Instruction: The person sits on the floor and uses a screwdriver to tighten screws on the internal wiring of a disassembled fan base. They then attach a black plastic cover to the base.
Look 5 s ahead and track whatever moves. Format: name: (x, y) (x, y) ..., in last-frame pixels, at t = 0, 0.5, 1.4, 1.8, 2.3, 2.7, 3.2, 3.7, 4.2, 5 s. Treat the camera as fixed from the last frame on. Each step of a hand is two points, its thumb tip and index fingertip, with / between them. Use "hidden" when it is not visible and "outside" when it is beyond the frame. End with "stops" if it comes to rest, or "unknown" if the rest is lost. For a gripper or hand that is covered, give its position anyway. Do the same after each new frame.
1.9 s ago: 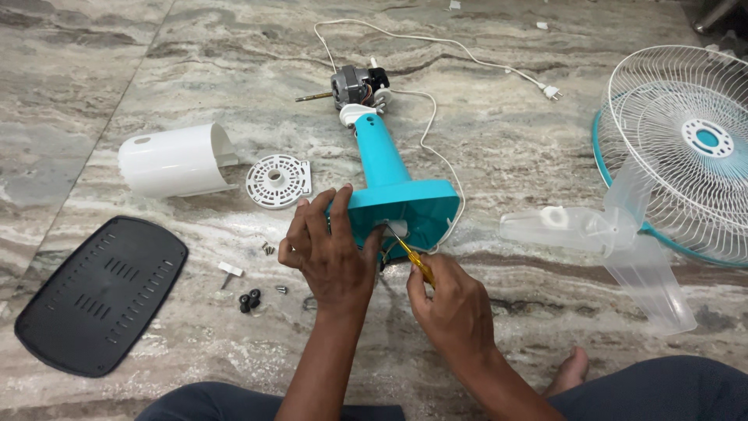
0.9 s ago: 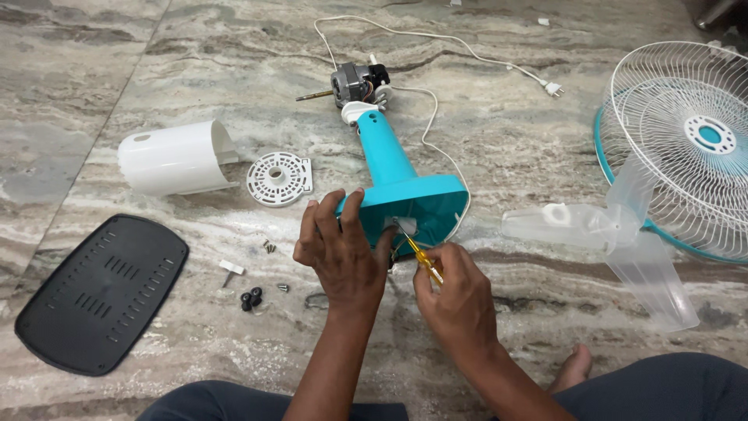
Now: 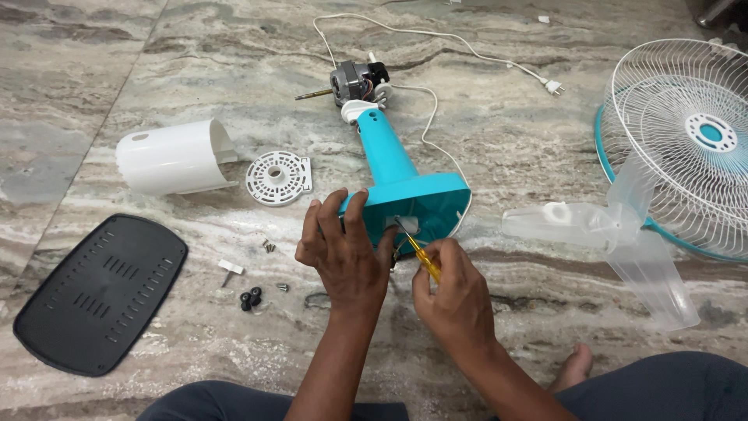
left hand: (395, 235)/(363, 194) (396, 232)/(363, 194) (368, 234)/(362, 194) (375, 235)/(365, 195) (377, 234)/(367, 194) (378, 233)/(367, 194) (380, 233)/(368, 196) (390, 232)/(367, 195) (390, 232)/(367, 195) (396, 228)/(368, 197)
right hand: (420, 266)/(431, 249) (417, 259)/(422, 261) (422, 261)/(431, 252) (419, 258)/(426, 255) (420, 265)/(435, 251) (418, 262)/(426, 260) (421, 262)/(436, 249) (421, 259)/(429, 256) (419, 264)/(431, 248) (423, 253)/(420, 261)

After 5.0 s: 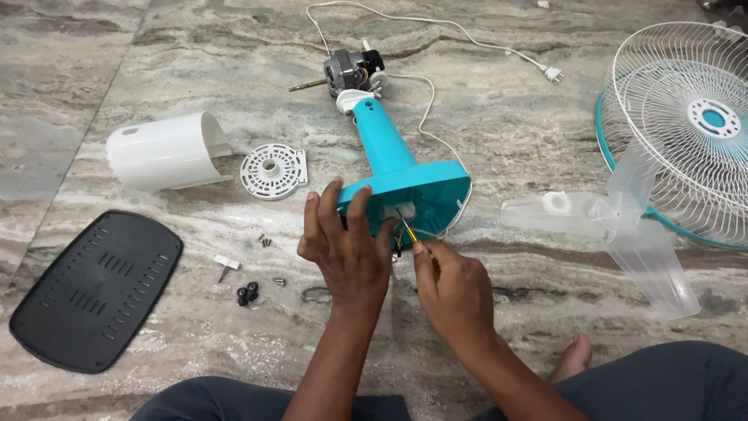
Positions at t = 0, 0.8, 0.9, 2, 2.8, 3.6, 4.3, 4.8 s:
yellow-handled screwdriver: (417, 244) (450, 231) (453, 228) (434, 242) (427, 249) stops
left hand: (393, 222)/(364, 191) (396, 229)/(389, 217) (397, 228)/(391, 214) stops
right hand: (420, 247)/(418, 255) (435, 221)/(419, 215) (436, 220)/(420, 215) (436, 245)/(443, 230) (425, 251)/(432, 237) (416, 256)/(426, 242) (428, 243)/(415, 259) (418, 253)/(430, 247)

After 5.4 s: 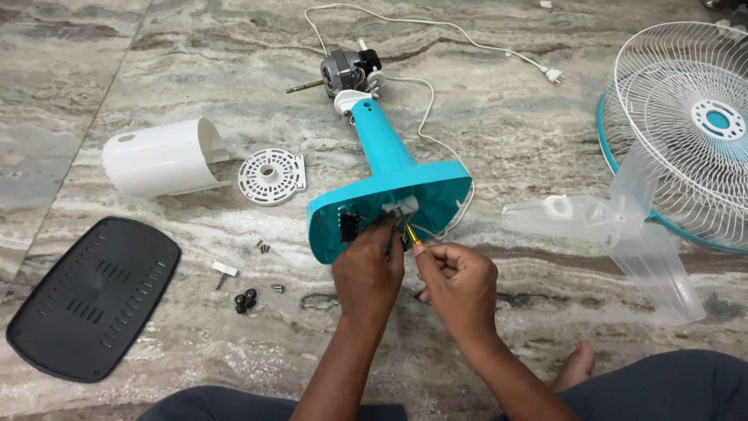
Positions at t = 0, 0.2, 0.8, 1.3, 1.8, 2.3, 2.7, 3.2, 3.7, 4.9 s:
left hand: (396, 233)/(393, 215) (396, 234)/(392, 215) (396, 235)/(390, 217) (393, 235)/(388, 214) (377, 215)/(368, 179) (368, 203)/(364, 178) (357, 199)/(352, 181) (392, 223)/(367, 203) (399, 237)/(371, 218) (389, 236)/(377, 213)
right hand: (417, 249)/(416, 257) (420, 248)/(419, 258) (418, 249)/(426, 249) (418, 250)/(426, 251) (418, 248)/(426, 249) (416, 250)/(425, 252) (416, 250)/(424, 254) (417, 242)/(428, 239) (414, 261)/(419, 257) (411, 265)/(413, 267)

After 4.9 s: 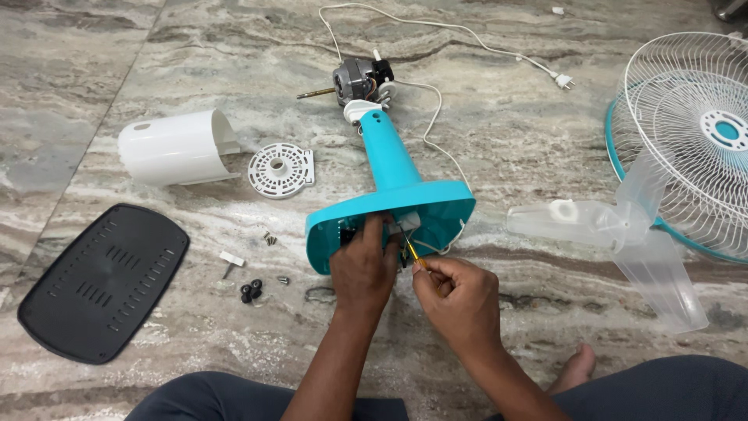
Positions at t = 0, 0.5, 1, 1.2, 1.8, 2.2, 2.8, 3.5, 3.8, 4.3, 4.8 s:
right hand: (418, 268)/(419, 270) (420, 266)/(421, 267) (422, 266)/(426, 262) (420, 266)/(424, 263) (420, 267)/(423, 265) (419, 263)/(418, 270) (428, 257)/(418, 267) (423, 255)/(414, 268) (416, 260)/(417, 274) (414, 256)/(410, 255) (420, 254)/(401, 259)

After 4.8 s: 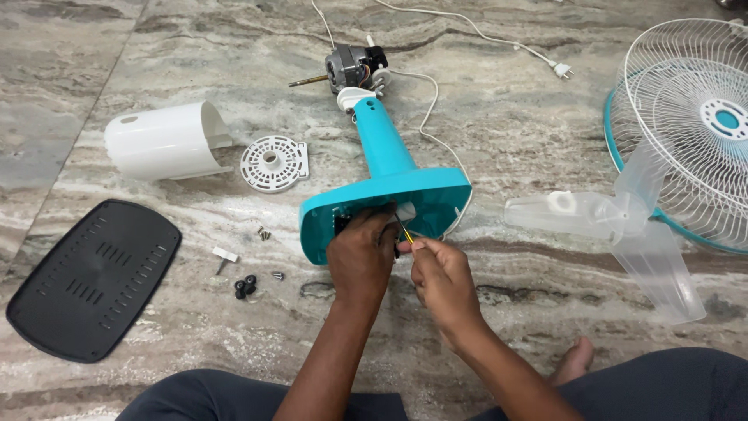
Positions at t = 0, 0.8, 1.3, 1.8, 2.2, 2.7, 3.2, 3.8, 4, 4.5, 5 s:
yellow-handled screwdriver: (413, 243) (435, 242) (432, 249) (436, 250) (463, 267) (456, 271) (450, 239) (432, 244) (433, 243) (435, 236) (432, 235)
left hand: (392, 223)/(392, 204) (391, 219)/(390, 216) (391, 223)/(391, 215) (375, 238)/(372, 232) (371, 263)/(358, 261) (371, 279)/(354, 278) (360, 281)/(353, 276) (371, 254)/(360, 244) (374, 254)/(365, 235) (389, 257)/(367, 207) (388, 255)/(372, 213)
right hand: (418, 246)/(400, 252) (421, 247)/(431, 238) (417, 252)/(420, 243) (420, 254)/(424, 250) (444, 270)/(447, 265) (436, 286)/(439, 281) (433, 248)/(439, 243) (412, 249)/(417, 237) (414, 248)/(420, 230) (411, 247)/(418, 215) (412, 243)/(418, 214)

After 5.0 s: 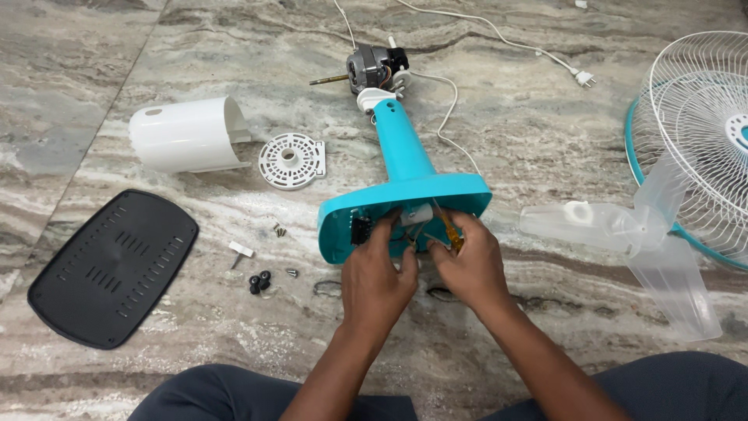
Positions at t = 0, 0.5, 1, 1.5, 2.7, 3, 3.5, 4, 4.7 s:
yellow-handled screwdriver: (451, 233) (442, 234) (432, 252) (431, 250) (428, 247) (432, 254) (462, 241) (458, 240) (454, 248)
left hand: (410, 250)/(396, 210) (414, 245)/(404, 203) (410, 247)/(410, 205) (408, 245)/(411, 210) (412, 245)/(415, 211) (407, 243)/(408, 216) (411, 251)/(398, 230) (408, 247)/(394, 226) (391, 243)/(386, 235)
right hand: (432, 240)/(438, 212) (427, 243)/(438, 236) (424, 260)/(435, 251) (424, 260)/(435, 254) (422, 255)/(427, 260) (427, 259)/(436, 259) (441, 244)/(447, 217) (436, 242)/(444, 217) (429, 234)/(440, 249)

